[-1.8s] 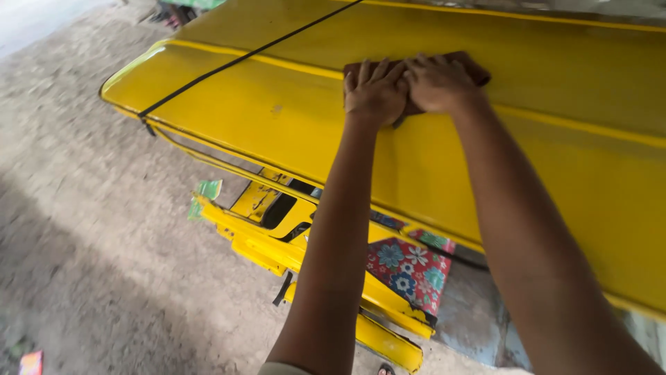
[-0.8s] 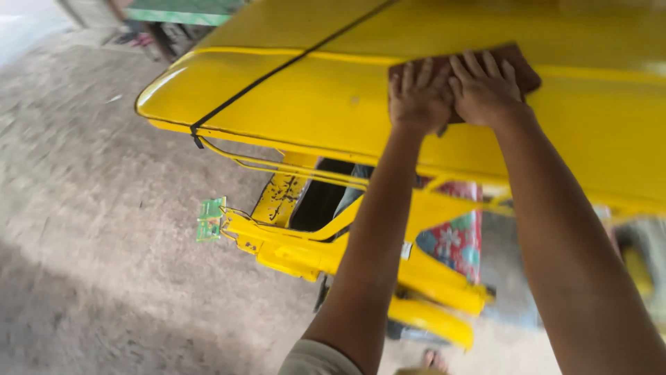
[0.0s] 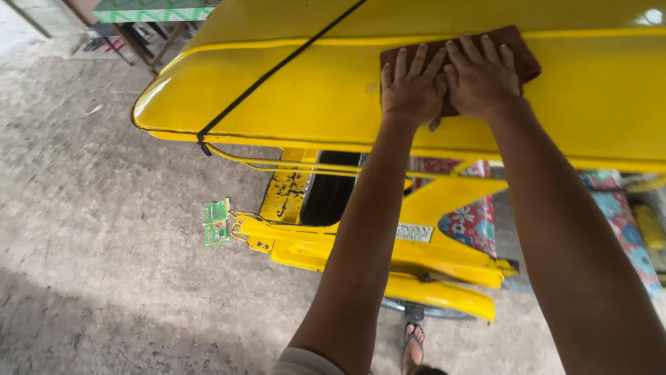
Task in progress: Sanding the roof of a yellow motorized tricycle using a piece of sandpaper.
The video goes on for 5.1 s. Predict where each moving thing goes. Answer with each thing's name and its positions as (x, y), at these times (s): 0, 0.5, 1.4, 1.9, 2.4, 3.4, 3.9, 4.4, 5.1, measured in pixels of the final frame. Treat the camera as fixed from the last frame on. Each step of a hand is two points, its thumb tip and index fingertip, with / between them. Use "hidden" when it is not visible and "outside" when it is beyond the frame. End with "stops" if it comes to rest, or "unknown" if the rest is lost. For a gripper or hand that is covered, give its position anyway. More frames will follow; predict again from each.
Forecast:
brown rectangular sandpaper pad: (457, 74) (433, 14) (457, 75) (462, 112) (504, 38) (518, 46) (506, 104) (619, 28) (631, 48)
left hand: (443, 75)/(441, 49) (421, 16)/outside (442, 77)/(445, 49) (454, 115)/(460, 79) (501, 31)/(499, 6) (516, 42)/(510, 17) (505, 108)/(511, 71) (616, 26)/outside (631, 43)/(625, 17)
right hand: (447, 69)/(450, 40) (424, 10)/outside (448, 71)/(453, 44) (455, 119)/(468, 79) (509, 23)/(511, 3) (520, 43)/(521, 19) (511, 106)/(522, 70) (627, 22)/outside (644, 37)/(645, 10)

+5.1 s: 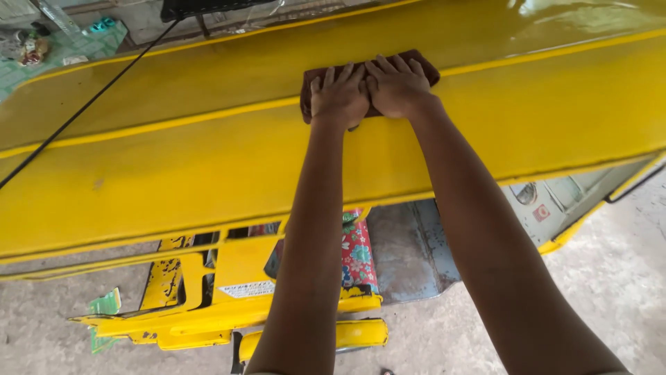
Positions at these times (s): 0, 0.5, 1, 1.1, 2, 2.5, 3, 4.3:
brown rectangular sandpaper pad: (368, 86) (394, 121) (427, 76) (437, 66) (455, 58) (468, 98) (488, 64) (521, 90)
left hand: (363, 84)/(360, 64) (390, 126)/(390, 98) (425, 77)/(424, 52) (436, 63)/(434, 39) (451, 58)/(447, 37) (467, 105)/(467, 77) (486, 68)/(485, 40) (522, 89)/(512, 64)
right hand: (368, 79)/(370, 59) (395, 122)/(398, 91) (430, 73)/(432, 47) (443, 59)/(445, 35) (459, 52)/(458, 31) (473, 99)/(477, 68) (495, 67)/(498, 39) (531, 91)/(531, 60)

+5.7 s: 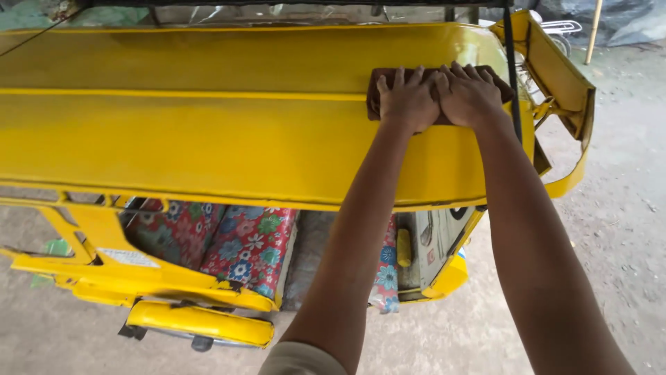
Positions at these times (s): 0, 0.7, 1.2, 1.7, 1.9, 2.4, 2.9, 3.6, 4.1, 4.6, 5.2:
brown rectangular sandpaper pad: (438, 96) (318, 146) (272, 105) (261, 82) (252, 97) (194, 127) (170, 112) (147, 85) (117, 122) (101, 131) (113, 85)
left hand: (434, 97)/(435, 71) (316, 152)/(316, 123) (267, 100)/(264, 81) (249, 78)/(249, 63) (242, 94)/(244, 76) (189, 134)/(189, 109) (160, 114)/(164, 93) (133, 84)/(140, 67) (104, 120)/(114, 98) (93, 135)/(101, 109) (99, 80)/(112, 65)
right hand: (440, 79)/(441, 67) (313, 141)/(325, 113) (266, 89)/(274, 72) (256, 70)/(260, 58) (245, 82)/(252, 69) (186, 124)/(198, 99) (154, 102)/(171, 83) (131, 72)/(153, 60) (102, 111)/(128, 94) (86, 123)/(109, 103) (92, 69)/(121, 62)

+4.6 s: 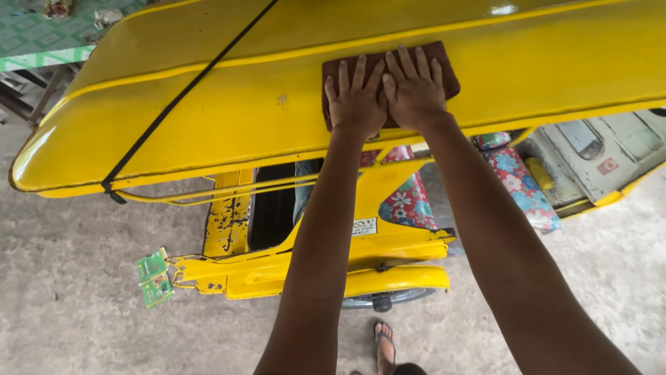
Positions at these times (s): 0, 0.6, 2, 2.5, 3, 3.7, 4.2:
brown rectangular sandpaper pad: (389, 86) (368, 35) (369, 85) (400, 27) (408, 44) (434, 91) (477, 15)
left hand: (384, 92)/(380, 62) (362, 30)/(354, 12) (367, 88)/(360, 55) (399, 21)/outside (408, 39)/(399, 19) (437, 96)/(432, 63) (480, 7)/outside
right hand: (387, 77)/(390, 52) (362, 16)/(365, 7) (370, 73)/(374, 48) (402, 6)/outside (409, 30)/(410, 13) (440, 87)/(442, 57) outside

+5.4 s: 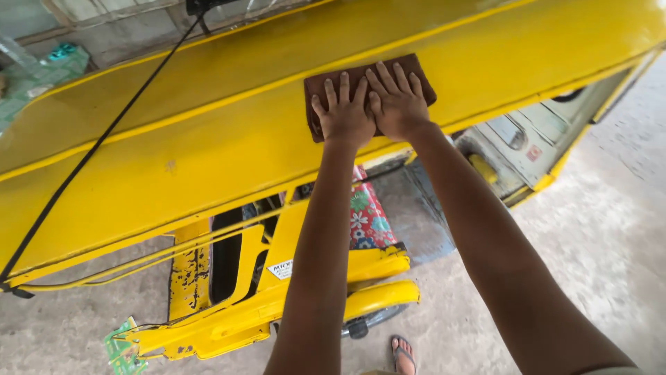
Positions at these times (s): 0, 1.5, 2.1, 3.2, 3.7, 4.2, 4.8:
brown rectangular sandpaper pad: (368, 98) (398, 41) (413, 96) (442, 22) (454, 39) (484, 66) (485, 23)
left hand: (371, 103)/(363, 77) (393, 42)/(386, 26) (412, 99)/(410, 74) (443, 22)/(435, 1) (454, 39)/(448, 18) (486, 71)/(483, 43) (488, 16)/(477, 0)
right hand: (373, 97)/(371, 72) (400, 37)/(394, 21) (419, 98)/(420, 69) (441, 4)/outside (453, 20)/(452, 7) (494, 54)/(497, 27) (491, 9)/outside

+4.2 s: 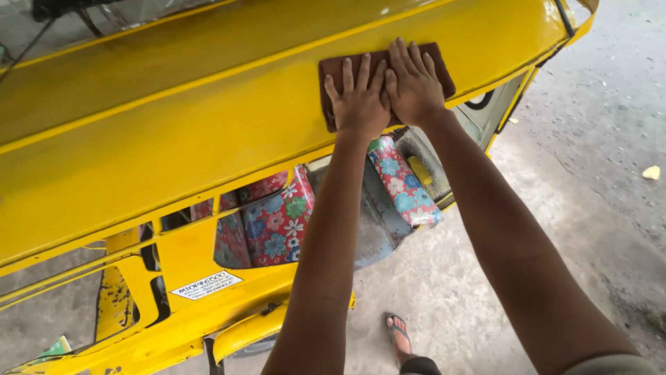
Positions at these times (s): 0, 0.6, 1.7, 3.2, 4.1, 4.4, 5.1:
brown rectangular sandpaper pad: (385, 87) (391, 40) (421, 67) (431, 8) (458, 51) (449, 26) (439, 8)
left hand: (387, 93)/(383, 63) (390, 33)/(381, 15) (420, 70)/(414, 44) (430, 0)/outside (462, 52)/(454, 27) (450, 17)/outside (441, 2)/outside
right hand: (391, 76)/(394, 47) (393, 26)/(391, 7) (425, 63)/(426, 33) outside (465, 42)/(461, 12) (453, 9)/outside outside

